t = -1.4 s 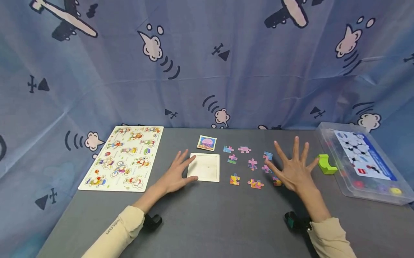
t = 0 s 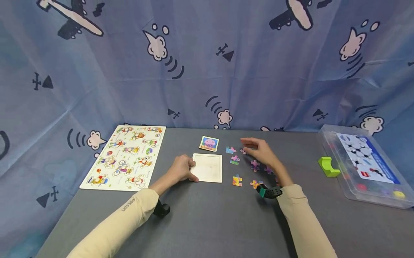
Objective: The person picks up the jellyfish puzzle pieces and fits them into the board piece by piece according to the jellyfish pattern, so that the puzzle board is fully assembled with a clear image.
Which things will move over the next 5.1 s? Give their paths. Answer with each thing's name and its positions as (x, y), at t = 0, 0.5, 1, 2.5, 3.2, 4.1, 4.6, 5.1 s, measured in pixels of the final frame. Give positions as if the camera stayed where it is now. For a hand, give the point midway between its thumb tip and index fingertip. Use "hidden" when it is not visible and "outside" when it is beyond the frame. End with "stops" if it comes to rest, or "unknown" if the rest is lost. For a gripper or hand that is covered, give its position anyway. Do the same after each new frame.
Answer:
blue and pink corner puzzle piece: (231, 150) (231, 150) (229, 152) (231, 150) (234, 152) (231, 155) (223, 158) (213, 159)
right hand: (249, 144) (240, 146) (239, 149) (240, 148) (244, 149) (241, 152) (233, 155) (224, 157)

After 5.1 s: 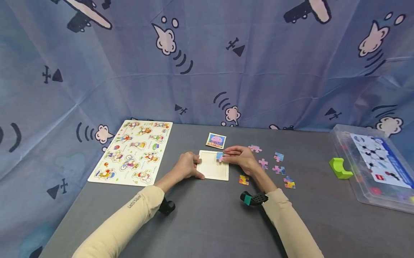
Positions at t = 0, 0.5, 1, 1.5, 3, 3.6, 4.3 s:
blue and pink corner puzzle piece: (221, 157) (213, 157) (210, 159) (208, 158) (204, 156) stops
right hand: (231, 155) (223, 155) (219, 157) (218, 158) (214, 155) (214, 155) (226, 149)

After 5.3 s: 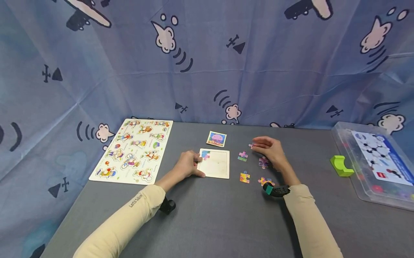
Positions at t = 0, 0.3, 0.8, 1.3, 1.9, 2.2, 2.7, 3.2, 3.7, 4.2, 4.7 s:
right hand: (260, 144) (269, 145) (274, 147) (272, 147) (270, 147) (268, 147) (266, 146) (267, 145) (267, 145) (266, 144) (260, 147)

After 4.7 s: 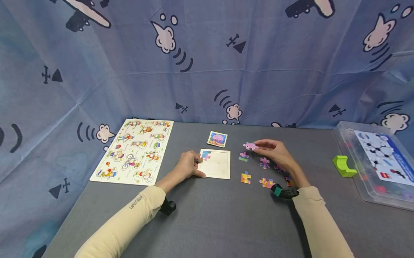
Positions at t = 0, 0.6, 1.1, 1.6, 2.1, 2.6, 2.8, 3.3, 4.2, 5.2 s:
pink edge puzzle piece: (250, 146) (237, 150) (228, 151) (220, 152) (218, 154) (216, 154) stops
right hand: (261, 147) (247, 150) (238, 151) (231, 152) (228, 154) stops

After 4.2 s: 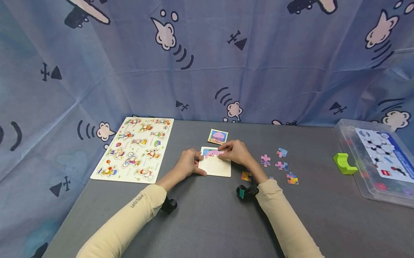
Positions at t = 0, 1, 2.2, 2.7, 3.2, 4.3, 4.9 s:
right hand: (226, 153) (226, 152) (245, 145) (258, 145) (269, 145) (293, 149) (292, 153)

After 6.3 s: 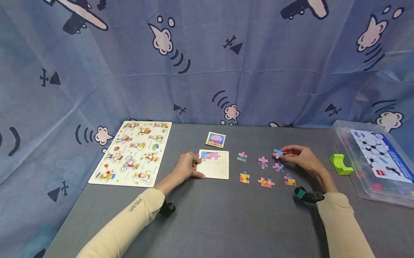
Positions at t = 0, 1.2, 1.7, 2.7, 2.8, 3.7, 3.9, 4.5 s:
blue and pink corner puzzle piece: (278, 153) (263, 153) (255, 153) (237, 153) (235, 153) (224, 156) stops
right hand: (288, 155) (272, 154) (265, 153) (246, 153) (244, 153) (233, 155) stops

